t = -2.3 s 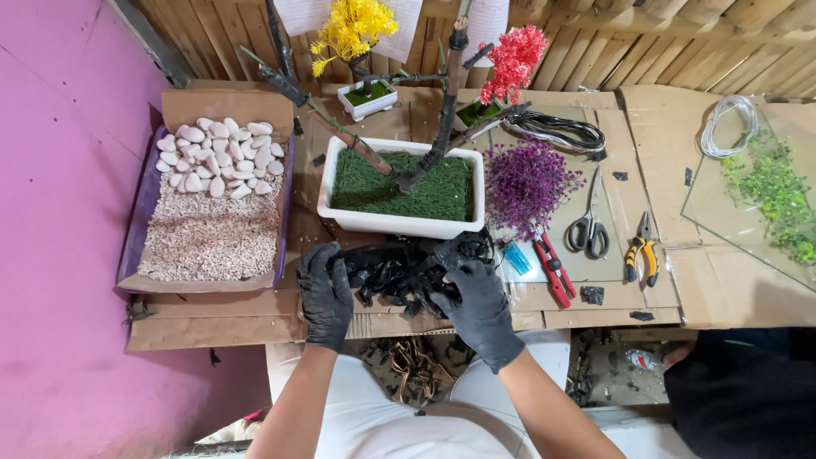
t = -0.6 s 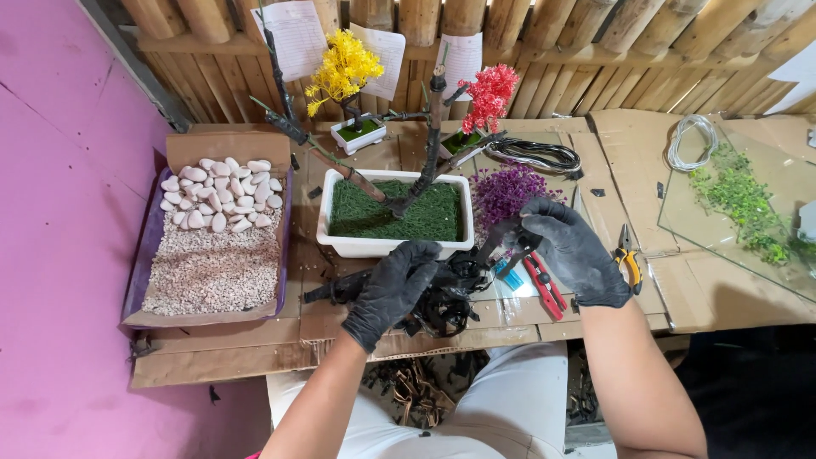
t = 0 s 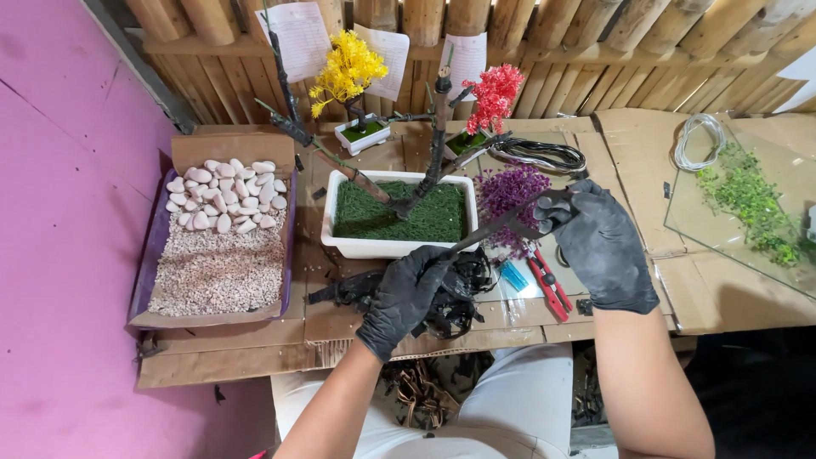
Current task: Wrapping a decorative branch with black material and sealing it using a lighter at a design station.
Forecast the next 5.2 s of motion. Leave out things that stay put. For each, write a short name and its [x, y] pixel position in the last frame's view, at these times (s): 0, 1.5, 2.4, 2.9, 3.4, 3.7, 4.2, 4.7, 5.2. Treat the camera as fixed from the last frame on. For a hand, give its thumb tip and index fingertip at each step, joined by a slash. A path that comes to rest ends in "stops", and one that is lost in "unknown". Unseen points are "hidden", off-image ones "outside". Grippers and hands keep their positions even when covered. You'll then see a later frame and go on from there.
long black plastic strip: [487, 231] [450, 264] [467, 286] [469, 288] [473, 289] [467, 297] [468, 313] [448, 318] [460, 302]
left hand: [448, 259]/[452, 254] [456, 267]/[455, 233] [458, 260]/[455, 252] [466, 263]/[465, 235] [459, 260]/[457, 250] [459, 266]/[459, 259] [459, 295]/[464, 287] [451, 294]/[457, 284] [453, 282]/[453, 272]
right hand: [568, 196]/[566, 192] [454, 259]/[457, 249] [467, 265]/[469, 254] [470, 264]/[471, 254] [469, 262]/[473, 248] [465, 268]/[465, 260] [463, 294]/[465, 302] [462, 291]/[454, 283] [456, 278]/[454, 281]

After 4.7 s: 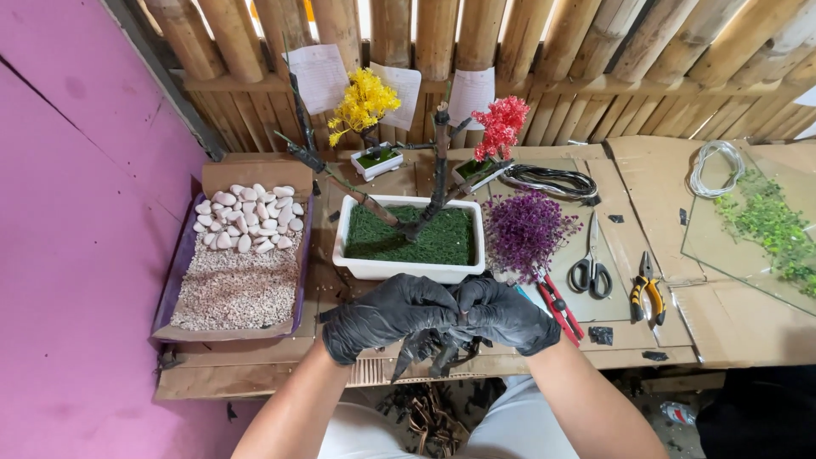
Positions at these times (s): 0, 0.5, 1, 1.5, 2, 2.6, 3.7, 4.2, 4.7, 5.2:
long black plastic strip: [449, 342] [461, 326] [451, 308] [504, 321] [493, 332] [465, 306] [451, 300] [468, 251] [468, 228] [476, 221]
left hand: [452, 318]/[458, 308] [455, 306]/[455, 296] [435, 302]/[436, 293] [446, 263]/[445, 251] [455, 270]/[453, 260] [468, 312]/[467, 292] [455, 287]/[447, 281] [431, 195]/[429, 185] [414, 173]/[426, 162] [435, 163]/[439, 151]
right hand: [463, 315]/[456, 307] [457, 302]/[455, 305] [461, 322]/[457, 327] [528, 288]/[530, 274] [512, 311]/[518, 303] [464, 314]/[476, 278] [457, 305]/[463, 288] [461, 235]/[468, 215] [484, 206]/[494, 186] [481, 196]/[492, 183]

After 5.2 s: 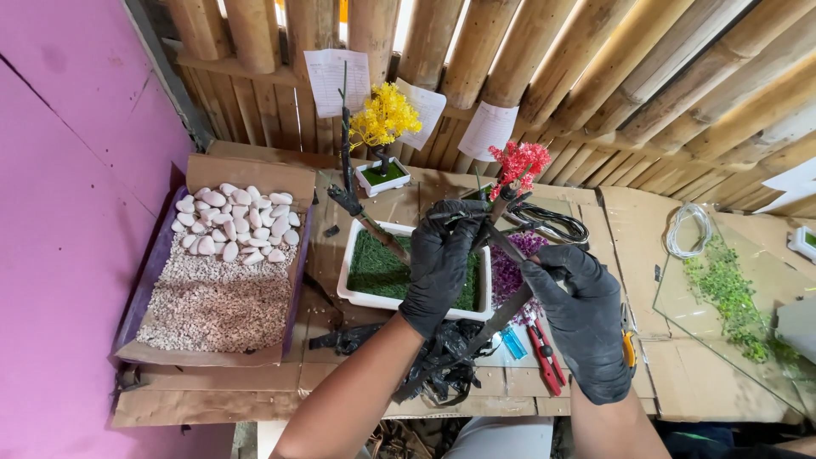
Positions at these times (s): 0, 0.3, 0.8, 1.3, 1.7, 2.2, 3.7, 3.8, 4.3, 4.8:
long black plastic strip: [518, 293] [524, 296] [533, 292] [548, 259] [513, 233] [503, 235] [470, 221] [470, 221] [454, 222] [451, 222]
left hand: [481, 223]/[487, 211] [462, 207]/[471, 200] [493, 217]/[493, 202] [490, 217]/[491, 207] [491, 216]/[489, 204] [498, 215]/[501, 192] [488, 209]/[480, 199] [484, 205]/[477, 203] [481, 209]/[469, 198] [501, 203]/[476, 183]
right hand: [526, 268]/[541, 257] [517, 283]/[534, 270] [547, 264]/[561, 256] [556, 210]/[570, 194] [514, 170]/[527, 158] [468, 166]/[467, 154] [482, 234]/[511, 213] stops

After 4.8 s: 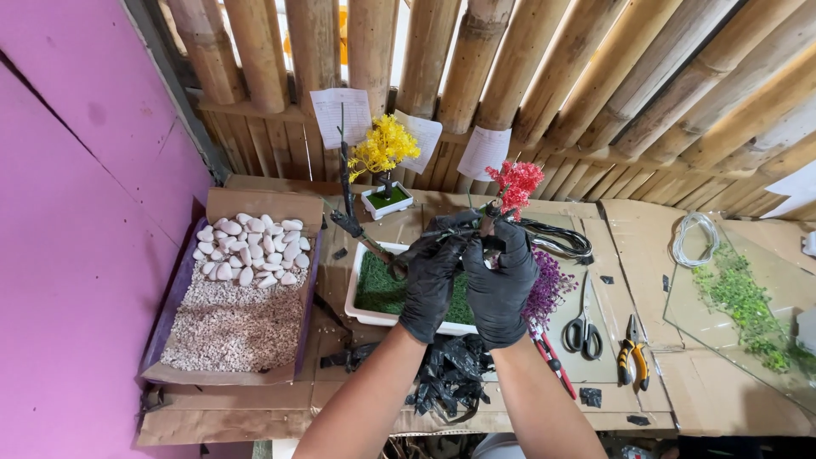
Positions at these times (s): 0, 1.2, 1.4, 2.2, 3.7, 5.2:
long black plastic strip: [441, 237] [438, 253] [385, 310] [393, 327] [470, 322] [495, 263]
left hand: [484, 217]/[462, 200] [461, 255]/[470, 247] [466, 259]/[473, 249] [485, 264]/[478, 247] [494, 282]/[478, 252] [458, 231]/[473, 228]
right hand: [474, 244]/[494, 229] [478, 242]/[491, 234] [476, 240]/[490, 234] [484, 274]/[484, 243] [480, 245]/[491, 228] [505, 216]/[502, 208]

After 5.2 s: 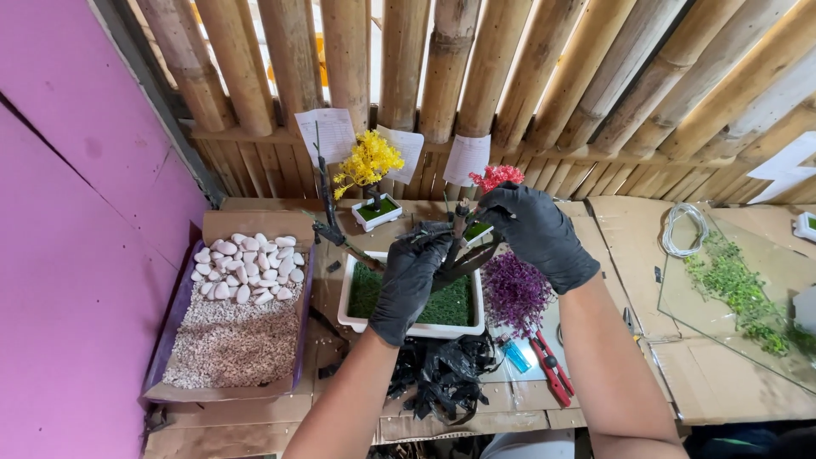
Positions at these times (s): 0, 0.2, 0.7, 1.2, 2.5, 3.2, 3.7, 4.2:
long black plastic strip: [474, 259] [459, 248] [452, 241] [437, 216] [428, 233] [429, 251] [420, 253] [406, 283]
left hand: [438, 231]/[452, 227] [448, 237]/[455, 226] [433, 230]/[435, 207] [444, 233]/[437, 214] [440, 238]/[425, 224] [415, 264]/[414, 261] [397, 266]/[399, 250] [365, 282]/[376, 256]
right hand: [480, 213]/[476, 206] [466, 190]/[466, 189] [448, 182]/[441, 185] [430, 220]/[417, 204] [445, 244]/[458, 224] [452, 247]/[463, 226] [463, 243]/[463, 227] [468, 240]/[466, 224]

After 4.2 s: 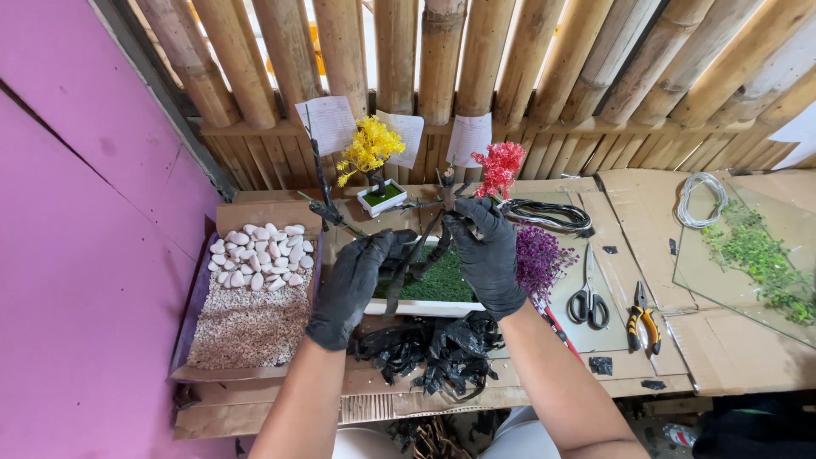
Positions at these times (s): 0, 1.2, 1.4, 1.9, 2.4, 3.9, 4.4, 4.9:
long black plastic strip: [405, 261] [440, 250] [454, 245] [472, 237] [483, 272] [440, 197] [440, 172] [434, 191]
left hand: [368, 264]/[377, 238] [437, 262]/[432, 257] [472, 256]/[463, 250] [507, 256]/[504, 241] [448, 224]/[444, 211] [453, 192]/[453, 179] [433, 201]/[448, 186] [437, 176]/[436, 174]
right hand: [463, 215]/[461, 200] [443, 220]/[455, 203] [448, 224]/[460, 204] [477, 234]/[464, 216] [484, 219]/[479, 206] [416, 185]/[410, 168] [450, 138]/[441, 139] [529, 145]/[517, 141]

